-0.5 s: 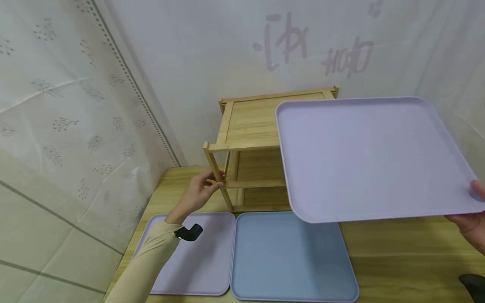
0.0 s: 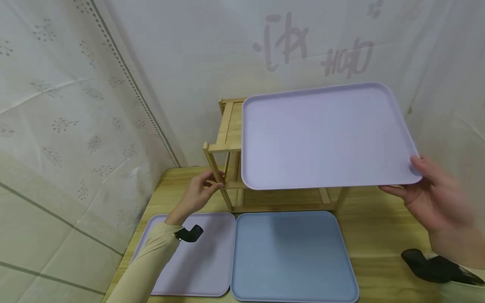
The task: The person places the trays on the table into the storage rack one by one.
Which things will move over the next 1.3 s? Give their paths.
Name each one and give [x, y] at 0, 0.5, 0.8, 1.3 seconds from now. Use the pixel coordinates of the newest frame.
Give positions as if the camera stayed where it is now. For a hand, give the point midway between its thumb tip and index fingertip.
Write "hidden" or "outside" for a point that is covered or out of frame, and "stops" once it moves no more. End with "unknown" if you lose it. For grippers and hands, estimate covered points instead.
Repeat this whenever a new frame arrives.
purple tray: [326, 136] [300, 130] [294, 125] [288, 123]
right hand: [402, 153] [371, 143] [363, 139] [356, 129]

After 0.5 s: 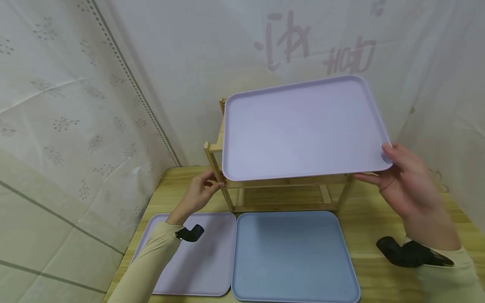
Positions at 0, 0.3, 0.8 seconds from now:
purple tray: [302, 129] [296, 124] [290, 123]
right hand: [374, 143] [365, 138] [359, 128]

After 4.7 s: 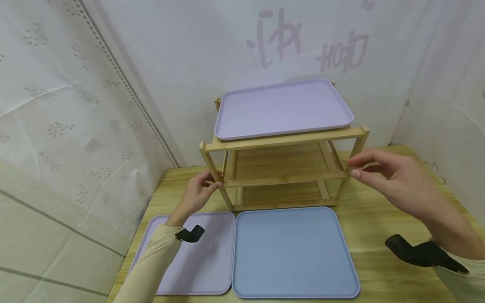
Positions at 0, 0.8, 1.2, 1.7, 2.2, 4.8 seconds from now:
right hand: [347, 170] [340, 249] [341, 255] [342, 256] [341, 249] unknown

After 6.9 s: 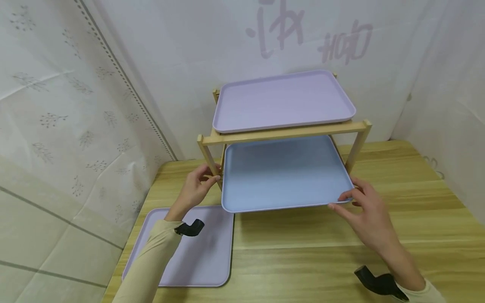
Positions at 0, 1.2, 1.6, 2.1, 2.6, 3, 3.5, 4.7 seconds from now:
blue tray: [285, 171] [279, 151] stops
left hand: [213, 173] [214, 172] [214, 172] [214, 172] [214, 172] [213, 172] [213, 172] [184, 184]
right hand: [332, 207] [318, 174] [317, 170] [316, 167] [318, 167] [318, 167] [325, 166] [343, 160]

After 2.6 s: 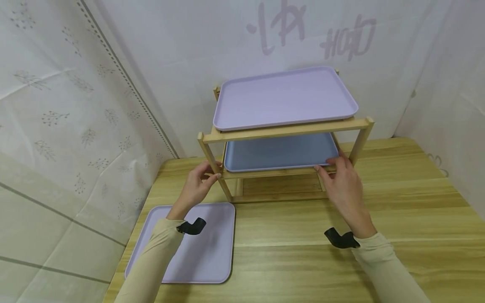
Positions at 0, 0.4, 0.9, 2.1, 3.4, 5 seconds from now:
left hand: [215, 170] [214, 170] [214, 170] [185, 182] [130, 239] [132, 235]
right hand: [319, 165] [319, 165] [326, 165] [345, 159] stops

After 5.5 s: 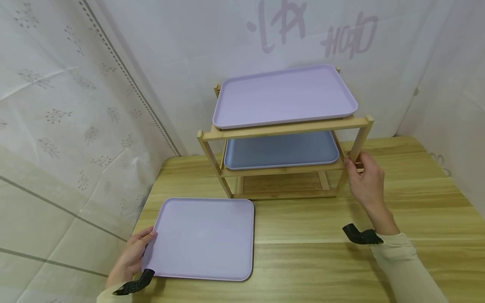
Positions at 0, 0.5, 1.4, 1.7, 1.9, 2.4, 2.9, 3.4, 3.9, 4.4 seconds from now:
purple tray: [202, 237] [222, 235] [262, 230] [276, 230] [282, 230] [285, 220] [284, 212] [284, 205] stops
left hand: [149, 232] [166, 231] [202, 231] [214, 229] [219, 228] [226, 218] [229, 212] [233, 210] [233, 211] [239, 225]

